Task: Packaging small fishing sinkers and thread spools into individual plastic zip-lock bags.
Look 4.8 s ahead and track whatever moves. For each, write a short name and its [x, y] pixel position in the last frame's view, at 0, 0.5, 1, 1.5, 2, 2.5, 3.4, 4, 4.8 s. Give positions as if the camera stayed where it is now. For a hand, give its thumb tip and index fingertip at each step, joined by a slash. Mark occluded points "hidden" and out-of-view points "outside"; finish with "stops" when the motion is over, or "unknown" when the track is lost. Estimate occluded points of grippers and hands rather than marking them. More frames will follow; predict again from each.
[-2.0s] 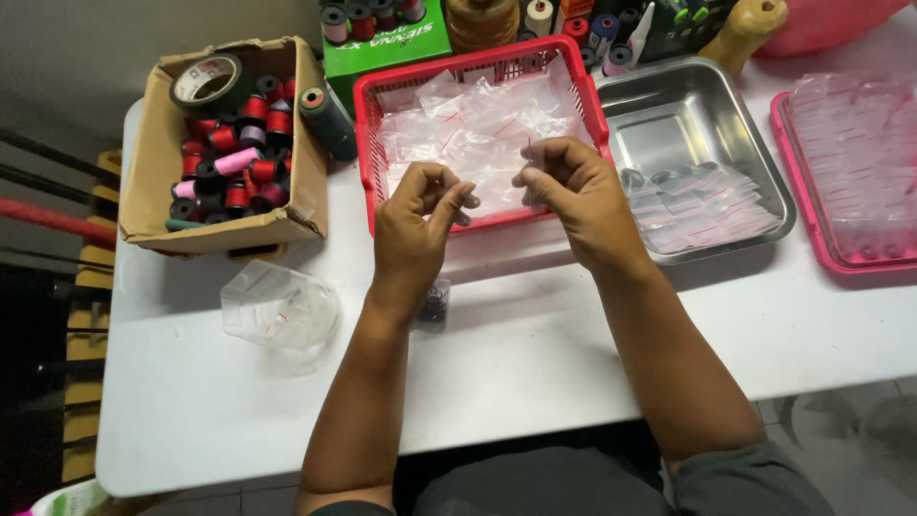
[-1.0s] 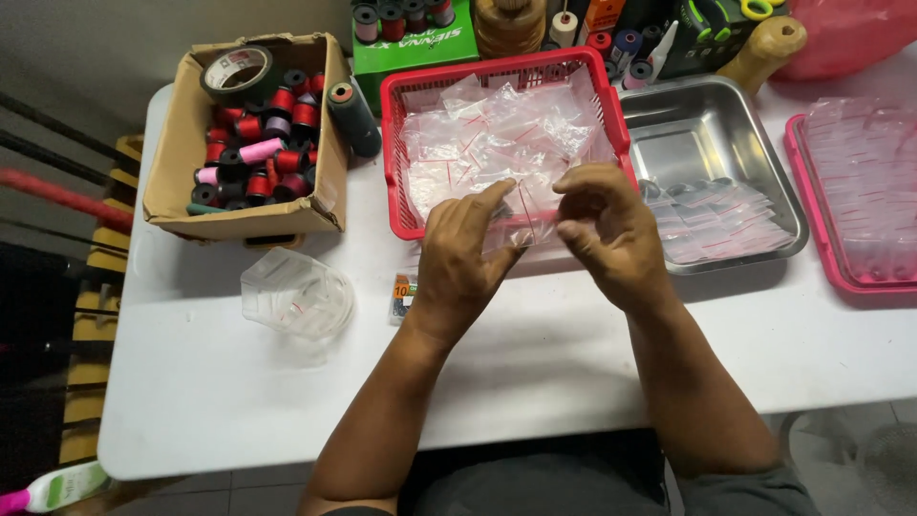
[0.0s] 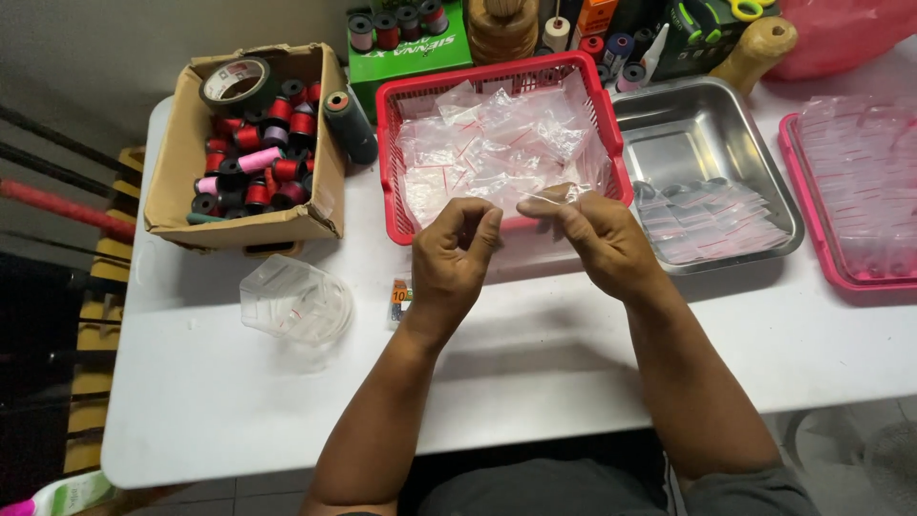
clear zip-lock bag: [542, 212] [522, 232] [546, 228] [534, 211] [536, 246] [532, 239] [516, 226] [514, 245] [471, 246]
left hand: [499, 211]/[502, 220] [478, 201]/[484, 211] [526, 235]/[498, 187] [492, 211]/[497, 214] [556, 250]/[538, 196] [541, 262]/[524, 206] [477, 203]/[465, 182] [546, 251]/[511, 183] [506, 255]/[478, 207]
right hand: [565, 217]/[532, 211] [530, 249]/[517, 228] [549, 214]/[536, 196] [547, 222]/[540, 206] [520, 249]/[518, 263] [515, 262]/[519, 263] [555, 216]/[537, 225] [528, 242]/[522, 255] [535, 178]/[521, 171]

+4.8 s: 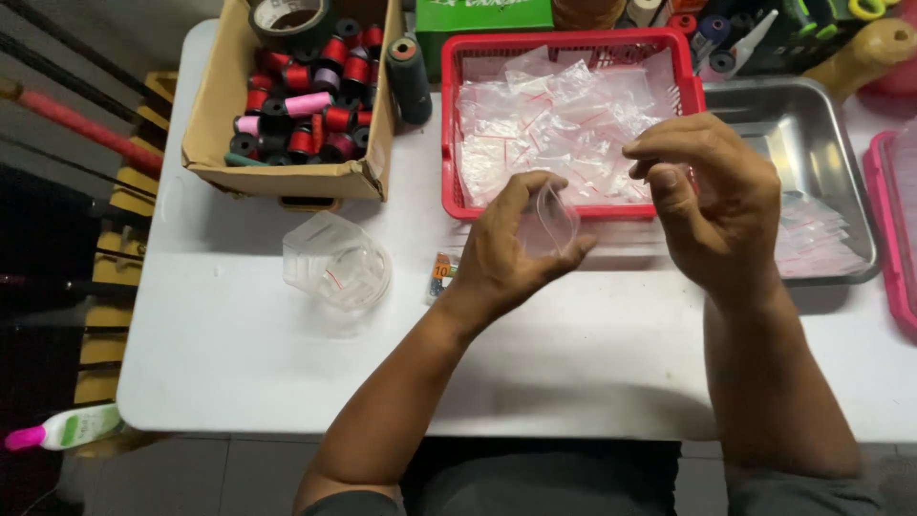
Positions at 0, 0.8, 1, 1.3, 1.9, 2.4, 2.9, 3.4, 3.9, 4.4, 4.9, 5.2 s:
clear zip-lock bag: [547, 226] [519, 305] [526, 308] [484, 297] [334, 179] [213, 116] [314, 162] [343, 167] [528, 107] [554, 112] [564, 113] [577, 123]
red thread spool: hidden hidden hidden hidden hidden hidden hidden hidden [596, 46] [631, 67] [650, 75] [620, 98]
left hand: [588, 243]/[561, 184] [532, 346]/[561, 313] [546, 348]/[567, 312] [528, 337]/[526, 257] [369, 189]/[330, 153] [312, 125]/[251, 61] [389, 167]/[342, 95] [412, 176]/[358, 90] [573, 111]/[526, 69] [613, 146]/[549, 62] [616, 131]/[562, 68] [631, 137]/[580, 78]
right hand: [655, 160]/[629, 150] [392, 196]/[357, 146] [476, 213]/[461, 162] [613, 223]/[623, 179] [615, 221]/[624, 192] [556, 207]/[569, 173] [329, 129]/[336, 120] [310, 105]/[307, 104] [599, 72]/[613, 25] [647, 96]/[663, 38] [666, 105]/[698, 46] [639, 132]/[661, 78]

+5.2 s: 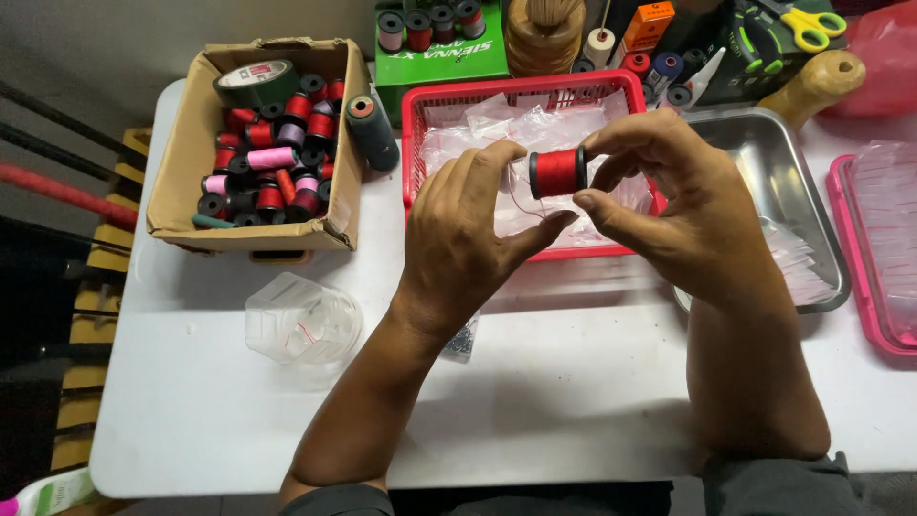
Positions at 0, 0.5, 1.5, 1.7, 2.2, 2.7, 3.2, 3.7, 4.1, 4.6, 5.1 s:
clear zip-lock bag: [519, 198] [519, 199] [525, 211] [535, 219] [544, 216] [564, 220] [550, 220] [558, 197] [527, 167] [499, 161] [500, 145]
red thread spool: [557, 172] [561, 183] [551, 195] [536, 211] [537, 209] [565, 207] [542, 239] [567, 209] [544, 186] [521, 184] [512, 175]
left hand: [571, 209]/[518, 156] [567, 205]/[520, 159] [580, 223]/[524, 173] [577, 227]/[536, 182] [589, 241]/[547, 159] [546, 197]/[564, 162] [543, 190]/[572, 194] [571, 220]/[566, 182] [535, 182]/[534, 156] [513, 171]/[504, 132] [485, 158]/[483, 154]
right hand: [579, 203]/[594, 154] [578, 216]/[585, 171] [576, 213]/[562, 189] [568, 225]/[557, 217] [565, 204]/[554, 192] [594, 186]/[570, 180] [589, 200]/[558, 202] [606, 163]/[575, 168] [578, 174]/[580, 145] [514, 227]/[513, 150] [514, 212]/[529, 132]

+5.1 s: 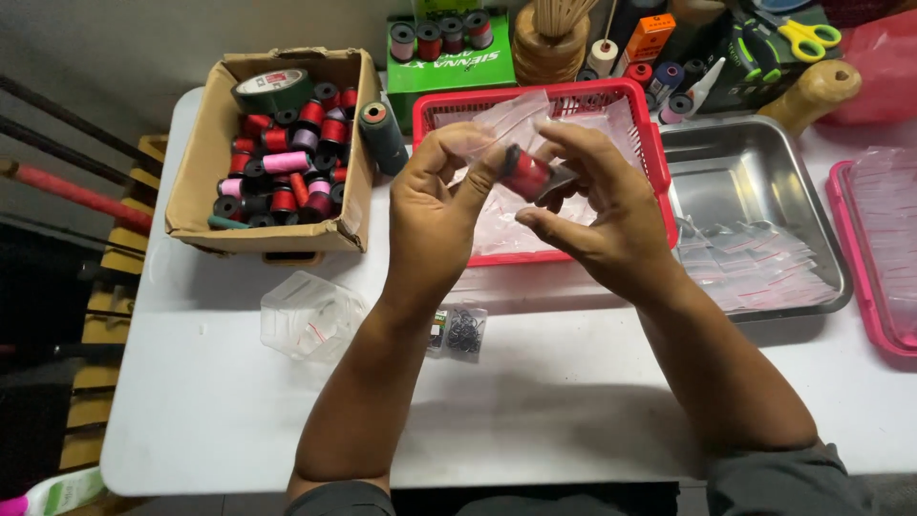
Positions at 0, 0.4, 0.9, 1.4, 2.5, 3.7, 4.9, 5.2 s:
clear zip-lock bag: [513, 143] [538, 164] [535, 178] [536, 165] [542, 156] [436, 116] [367, 114] [377, 118]
red thread spool: [524, 172] [538, 193] [532, 196] [533, 183] [538, 169] [446, 149] [398, 152] [406, 160]
left hand: [500, 155]/[497, 152] [518, 173]/[504, 141] [511, 162]/[503, 167] [511, 158]/[510, 155] [531, 175]/[516, 145] [466, 165]/[451, 126] [420, 165]/[381, 112] [427, 178]/[390, 122]
right hand: [525, 209]/[540, 132] [552, 173]/[547, 173] [563, 159]/[555, 172] [555, 157]/[550, 144] [568, 142]/[555, 154] [536, 305]/[526, 281] [516, 357]/[514, 339] [513, 363]/[513, 347]

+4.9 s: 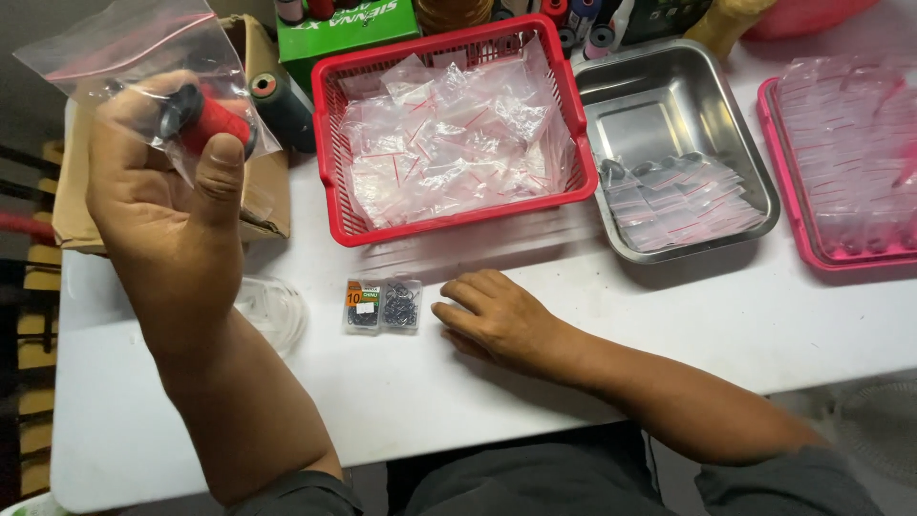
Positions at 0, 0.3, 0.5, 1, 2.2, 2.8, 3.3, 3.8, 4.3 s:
clear zip-lock bag: [150, 83] [153, 86] [119, 108] [138, 104] [191, 107] [205, 105] [280, 107] stops
red thread spool: [209, 123] [212, 132] [190, 150] [202, 149] [236, 154] [246, 154] [303, 144] stops
left hand: [231, 135]/[183, 80] [233, 149]/[188, 89] [210, 170]/[169, 105] [222, 174]/[185, 109] [262, 174]/[224, 113] [268, 176]/[234, 111] [328, 163]/[303, 109] [320, 166]/[292, 107] [327, 166]/[300, 109]
right hand: [443, 324]/[440, 306] [441, 330]/[438, 314] [444, 320]/[442, 301] [454, 315]/[454, 292] [463, 308]/[459, 287] [482, 300]/[479, 278] [588, 259]/[588, 239] [585, 258]/[586, 240] [654, 225]/[660, 166]

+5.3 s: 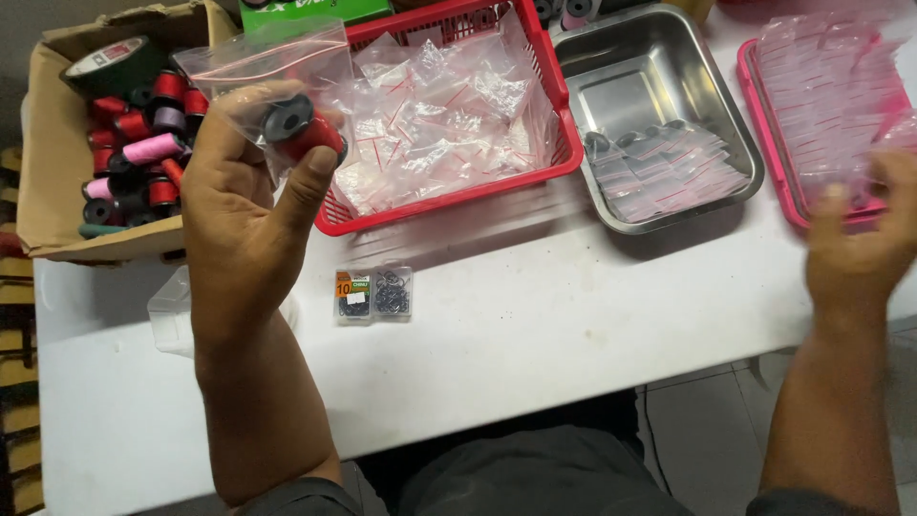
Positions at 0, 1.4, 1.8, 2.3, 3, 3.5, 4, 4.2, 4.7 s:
clear zip-lock bag: [272, 92] [325, 100] [333, 99] [370, 109] [366, 106] [361, 105] [352, 103] [352, 102] [361, 108]
red thread spool: [304, 132] [328, 127] [353, 129] [378, 136] [376, 138] [371, 136] [367, 135] [367, 136] [377, 137]
small packets of sinkers: [613, 161] hidden hidden [600, 163] [598, 154] [614, 133] [657, 95] [654, 97] [895, 45]
left hand: [329, 152]/[299, 95] [354, 143]/[338, 101] [370, 137]/[354, 105] [404, 148]/[384, 115] [400, 151]/[379, 113] [394, 148]/[373, 111] [389, 146]/[369, 106] [390, 147]/[370, 109] [398, 149]/[379, 111]
right hand: [784, 188]/[804, 155] [628, 219]/[574, 145] [612, 197]/[595, 156] [607, 182]/[584, 147] [605, 170]/[587, 139] [599, 148]/[593, 127] [638, 103]/[635, 93] [635, 110]/[628, 98] [858, 61]/[860, 43]

